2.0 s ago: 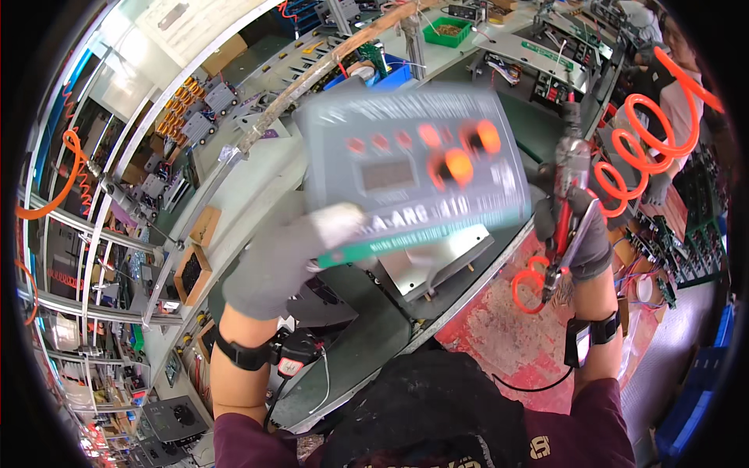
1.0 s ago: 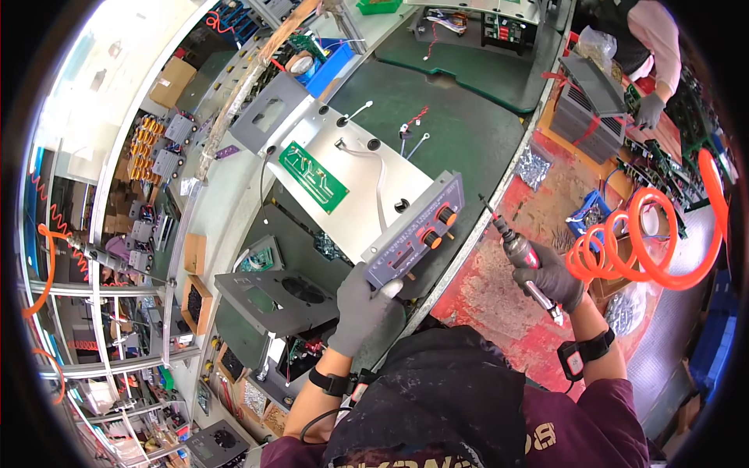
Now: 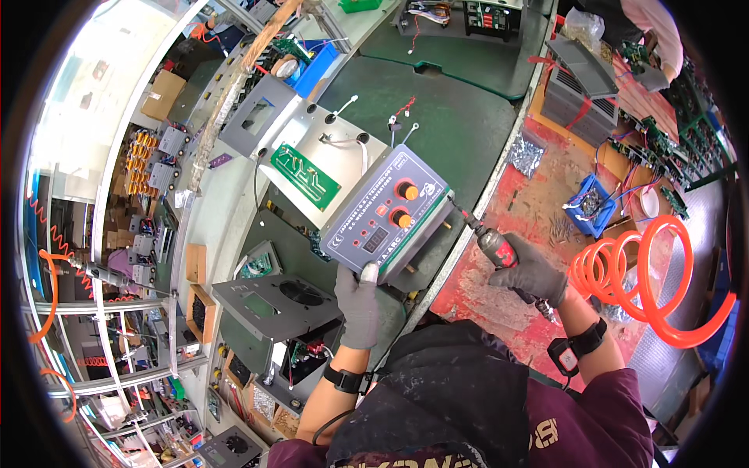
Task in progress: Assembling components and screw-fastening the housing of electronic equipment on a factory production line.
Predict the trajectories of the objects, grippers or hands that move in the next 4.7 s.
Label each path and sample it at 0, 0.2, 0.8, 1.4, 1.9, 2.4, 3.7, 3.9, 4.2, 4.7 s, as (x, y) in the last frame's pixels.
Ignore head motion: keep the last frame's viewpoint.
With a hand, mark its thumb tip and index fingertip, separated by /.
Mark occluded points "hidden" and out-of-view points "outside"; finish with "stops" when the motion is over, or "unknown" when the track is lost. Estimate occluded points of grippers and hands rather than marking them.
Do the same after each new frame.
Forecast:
gray control panel with orange knobs: (385, 214) (387, 215) (387, 224) (414, 170) stops
red and gray pneumatic screwdriver: (499, 250) (493, 246) (492, 239) (411, 355) (411, 360) (418, 336) (521, 282) (523, 282) (523, 280) (480, 313)
left hand: (373, 267)/(362, 251) (375, 267)/(361, 253) (376, 274)/(364, 261) (353, 305)/(369, 305) (359, 304)/(371, 313) (361, 276)/(378, 286) (410, 271)/(412, 269) (421, 259)/(419, 256) (428, 248)/(429, 242) (372, 363)/(377, 355)
right hand: (489, 281)/(496, 252) (485, 275)/(494, 251) (491, 271)/(506, 231) (434, 375)/(435, 332) (430, 379)/(436, 339) (431, 352)/(439, 324) (521, 299)/(540, 281) (521, 298)/(539, 281) (523, 293)/(541, 276) (439, 295)/(435, 272)

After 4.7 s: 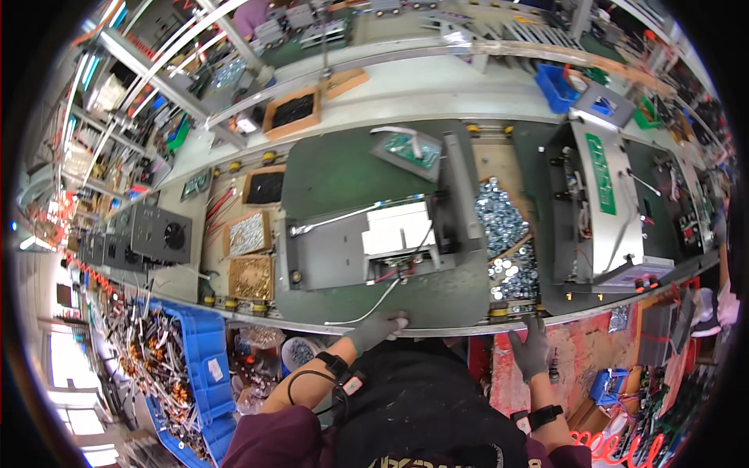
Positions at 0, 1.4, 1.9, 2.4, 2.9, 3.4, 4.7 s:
dark gray open chassis with circuit board and heat sinks: (380, 240) (334, 270) (364, 274) (392, 236) (394, 236) (406, 246) (414, 285)
left hand: (404, 322)/(408, 318) (264, 283)/(264, 282) (271, 267)/(270, 273) (283, 214)/(287, 231) (278, 230)/(287, 237) (302, 291)/(305, 287) (320, 202)/(320, 197)
right hand: (512, 334)/(526, 317) (430, 303)/(444, 313) (459, 291)/(469, 297) (486, 237)/(495, 232) (487, 230)/(493, 219) (489, 270)/(497, 253) (541, 324)/(543, 320)

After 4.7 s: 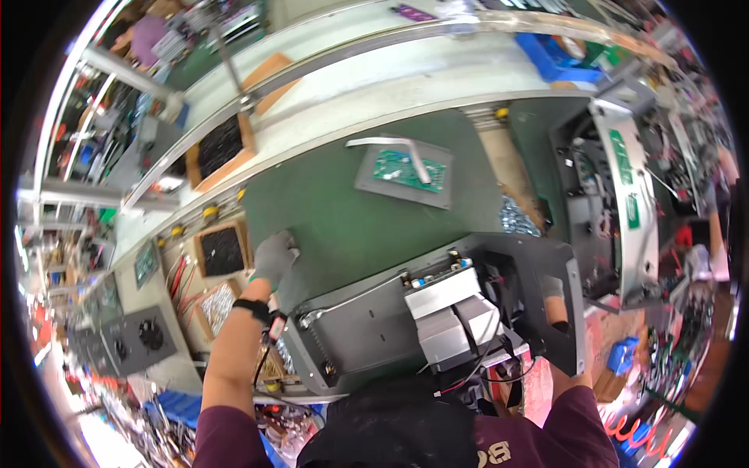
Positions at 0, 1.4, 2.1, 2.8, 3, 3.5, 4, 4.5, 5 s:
dark gray open chassis with circuit board and heat sinks: (433, 322) (395, 349) stops
red wire with white connector: hidden (194, 276) (190, 315) (260, 358) (282, 318) (292, 314) stops
thin black wire with ring terminal: hidden hidden hidden (265, 370) (290, 401) (297, 397) (284, 386) (274, 376) (266, 368)
left hand: (297, 251)/(294, 243) (204, 292)/(203, 289) (177, 287)/(179, 280) (272, 382)/(276, 372) (282, 385)/(289, 383) (267, 373)/(276, 370) (262, 389)/(256, 382) (178, 456)/(173, 451) (197, 443)/(195, 441)
right hand: (557, 311)/(558, 306) (529, 336)/(528, 327) (345, 393)/(351, 376) (257, 369)/(255, 356) (301, 350)/(287, 331) (307, 397)/(310, 388) (280, 389)/(282, 370) (258, 347)/(263, 331) (254, 351)/(257, 335)

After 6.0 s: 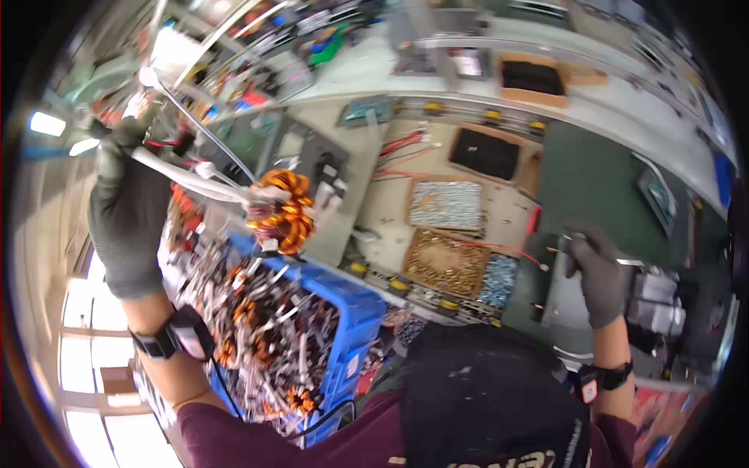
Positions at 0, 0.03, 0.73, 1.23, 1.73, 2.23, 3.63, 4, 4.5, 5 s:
thin black wire with ring terminal: hidden hidden hidden hidden (663, 231) hidden hidden hidden hidden (575, 311)
copper toroidal coil with white leads: (280, 212) (319, 202) (497, 254) (568, 217) (578, 179) (569, 224) (498, 261) (499, 262) (559, 272) (607, 310)
left hand: (110, 161)/(141, 136) (136, 129)/(176, 110) (567, 217)/(542, 252) (462, 163)/(474, 161) (552, 217)/(557, 186) (560, 215)/(569, 196) (494, 264)/(502, 245) (498, 266)/(506, 249) (533, 271)/(541, 254) (621, 257)/(613, 237)
right hand: (581, 243)/(571, 230) (580, 244)/(570, 229) (586, 240)/(584, 208) (598, 177)/(579, 145) (715, 246)/(729, 214) (556, 320)/(558, 308) (550, 325)/(542, 333) (549, 319)/(544, 324) (593, 305)/(603, 297) (584, 327)/(575, 332)

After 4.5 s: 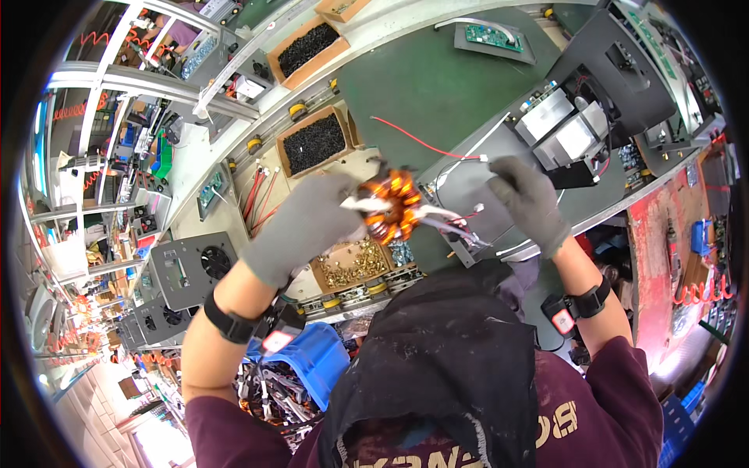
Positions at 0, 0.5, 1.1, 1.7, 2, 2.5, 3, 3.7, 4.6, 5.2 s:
red and gray pneumatic screwdriver: (673, 252) (673, 252) (673, 252) (673, 252) (673, 252) (673, 252) (673, 252) (673, 252) (661, 241) (614, 242)
dark gray open chassis with circuit board and heat sinks: (550, 146) (550, 146) (550, 146) (550, 146) (537, 153) (535, 143) (564, 172) (558, 100) (549, 111) (549, 111)
copper toroidal coil with white leads: (390, 205) (503, 183) (514, 202) (511, 194) (515, 193) (501, 133) stops
left hand: (359, 229)/(365, 203) (457, 128)/(443, 116) (493, 201)/(503, 187) (499, 201)/(496, 180) (497, 196)/(505, 182) (493, 199)/(496, 168) (487, 187)/(510, 168) (481, 141)/(481, 124) (406, 240)/(400, 240) (415, 227)/(410, 224)
right hand: (482, 191)/(490, 174) (503, 212)/(500, 223) (538, 250)/(528, 250) (581, 234)/(579, 226) (590, 157)/(586, 143) (583, 140)/(583, 129) (633, 201)/(629, 201) (620, 94)/(627, 89) (650, 244)/(659, 243) (635, 250)/(635, 248)

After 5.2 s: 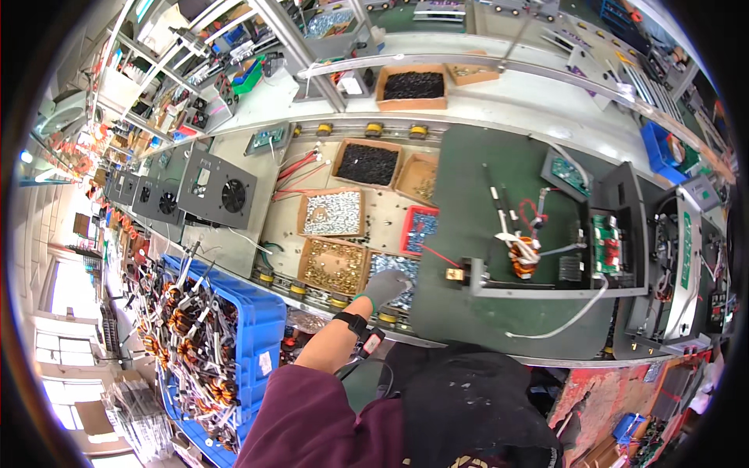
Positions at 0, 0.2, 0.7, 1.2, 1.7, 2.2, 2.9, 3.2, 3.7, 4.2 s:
red and gray pneumatic screwdriver: (558, 396) (538, 385) (468, 342) (438, 334) (454, 361) (431, 368) (468, 393) (488, 384) (476, 398) (471, 393)
dark gray open chassis with circuit board and heat sinks: (573, 257) (573, 257) (573, 257) (573, 257) (573, 257) (573, 257) (545, 261) (544, 263) (551, 269) (551, 269)
left hand: (407, 284)/(405, 280) (379, 251)/(378, 250) (342, 226)/(342, 217) (347, 226)/(358, 220) (418, 273)/(431, 270) (407, 289)/(416, 285) (424, 273)/(425, 263) (436, 306)/(420, 286) (479, 293)/(489, 292) (481, 294)/(494, 295)
right hand: (573, 413)/(573, 411) (547, 410)/(545, 410) (458, 361)/(473, 350) (426, 362)/(454, 331) (426, 381)/(461, 354) (409, 390)/(443, 352) (438, 414)/(461, 377) (456, 395)/(474, 378) (432, 418)/(466, 378) (431, 413)/(455, 378)

